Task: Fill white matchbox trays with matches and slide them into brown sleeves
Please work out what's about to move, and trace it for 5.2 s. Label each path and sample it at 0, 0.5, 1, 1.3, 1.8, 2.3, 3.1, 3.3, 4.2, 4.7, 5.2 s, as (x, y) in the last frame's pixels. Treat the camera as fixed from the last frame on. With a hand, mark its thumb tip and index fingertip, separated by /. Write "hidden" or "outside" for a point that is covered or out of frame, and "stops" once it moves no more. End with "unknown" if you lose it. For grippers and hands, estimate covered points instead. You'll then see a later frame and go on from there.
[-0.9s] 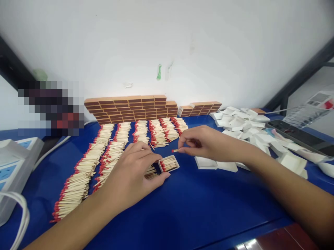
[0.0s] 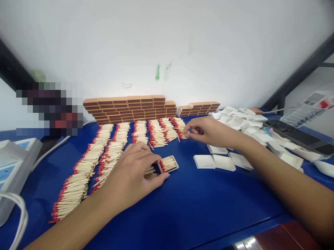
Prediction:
red-tipped match: hidden (186, 140) (184, 141) (184, 141) (167, 164) hidden hidden hidden hidden hidden hidden
red-tipped match: hidden hidden hidden hidden hidden hidden (185, 139) (185, 140) (185, 139) (185, 139) (169, 158)
right hand: (187, 135)/(187, 137) (191, 140)/(192, 141) (188, 142)/(190, 143) (185, 141)/(189, 143) (174, 166)/(174, 169) (185, 134)/(185, 136) (191, 139)/(191, 141) (190, 140)/(191, 142) (188, 138)/(186, 140) (189, 138)/(190, 141) (176, 156)/(178, 159)

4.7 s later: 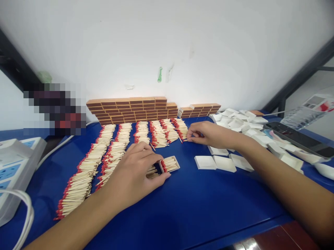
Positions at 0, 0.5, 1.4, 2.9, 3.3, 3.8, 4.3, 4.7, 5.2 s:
white tray full of matches: (170, 165) (169, 163) (170, 165) (169, 162) (168, 160) (168, 160) (158, 146) (158, 144) (160, 146)
brown matchbox sleeve: (172, 105) (172, 105) (172, 105) (172, 105) (172, 105) (172, 103) (183, 121) (174, 155) (177, 144)
red-tipped match: (186, 140) (171, 158) (170, 161) hidden hidden hidden hidden hidden hidden
left hand: (168, 172)/(165, 163) (168, 170)/(165, 161) (168, 172)/(165, 163) (166, 169)/(163, 161) (166, 168)/(162, 160) (166, 169)/(162, 160) (156, 151)/(151, 144) (156, 151)/(152, 142) (158, 153)/(154, 144)
right hand: (190, 139)/(191, 141) (177, 157)/(179, 159) (178, 161)/(178, 163) (197, 111)/(198, 110) (184, 109)/(183, 106) (172, 105)/(171, 105) (185, 123)/(184, 124) (178, 165)/(172, 151) (179, 153)/(179, 142)

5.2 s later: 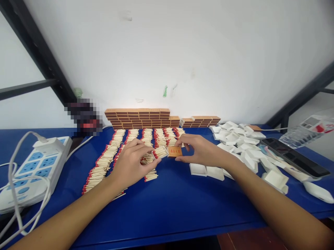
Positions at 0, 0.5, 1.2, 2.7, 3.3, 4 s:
white tray full of matches: (161, 152) (161, 152) (157, 168) hidden hidden hidden
brown matchbox sleeve: (175, 151) (173, 149) (163, 165) (188, 118) stops
white matchbox tray: (198, 169) (198, 169) (198, 169) (198, 169) (173, 169) (171, 168)
left hand: (159, 157)/(156, 150) (159, 160)/(157, 151) (164, 183)/(161, 158) (159, 160)/(160, 157) (170, 184)/(167, 164) (167, 178)/(167, 169)
right hand: (176, 159)/(177, 150) (175, 157)/(172, 145) (168, 175)/(161, 158) (191, 143)/(194, 142) (175, 165)/(176, 159) (186, 147)/(186, 148)

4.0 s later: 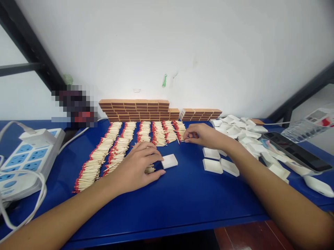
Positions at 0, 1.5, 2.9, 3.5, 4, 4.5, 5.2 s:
red-tipped match: hidden (183, 139) (184, 141) (168, 159) (166, 163) (166, 163) hidden
red-tipped match: hidden hidden hidden hidden hidden (183, 142) (166, 163)
left hand: (165, 172)/(165, 163) (161, 164)/(164, 147) (160, 163)/(165, 146) (161, 166)/(166, 148) stops
right hand: (185, 140)/(185, 142) (185, 140)/(187, 141) (187, 140)/(189, 142) (172, 157)/(174, 159) (173, 152)/(175, 155) (187, 141)/(189, 143) (184, 139)/(186, 139)

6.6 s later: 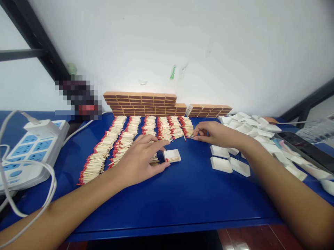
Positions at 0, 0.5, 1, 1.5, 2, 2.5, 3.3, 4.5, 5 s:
red-tipped match: (192, 138) (191, 141) (193, 143) (192, 144) (172, 154) (172, 157) hidden hidden hidden
right hand: (193, 138)/(197, 139) (194, 140)/(198, 141) (196, 145)/(199, 146) (193, 144)/(198, 145) (177, 154)/(180, 156) (194, 132)/(196, 134) (191, 136)/(191, 138) (187, 136)/(186, 138) (187, 137)/(191, 140)

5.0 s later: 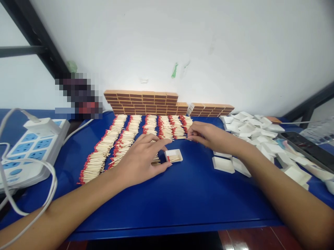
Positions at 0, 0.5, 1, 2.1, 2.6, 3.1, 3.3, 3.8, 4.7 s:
few red-tipped matches: (189, 138) (207, 142) (206, 142) (172, 155) stops
right hand: (188, 136)/(192, 139) (202, 138)/(208, 140) (206, 143)/(211, 143) (174, 155)/(176, 157) (181, 156)/(180, 158) (179, 158)/(181, 161) (178, 158)/(181, 162) (178, 155)/(180, 158) (199, 142)/(206, 143)

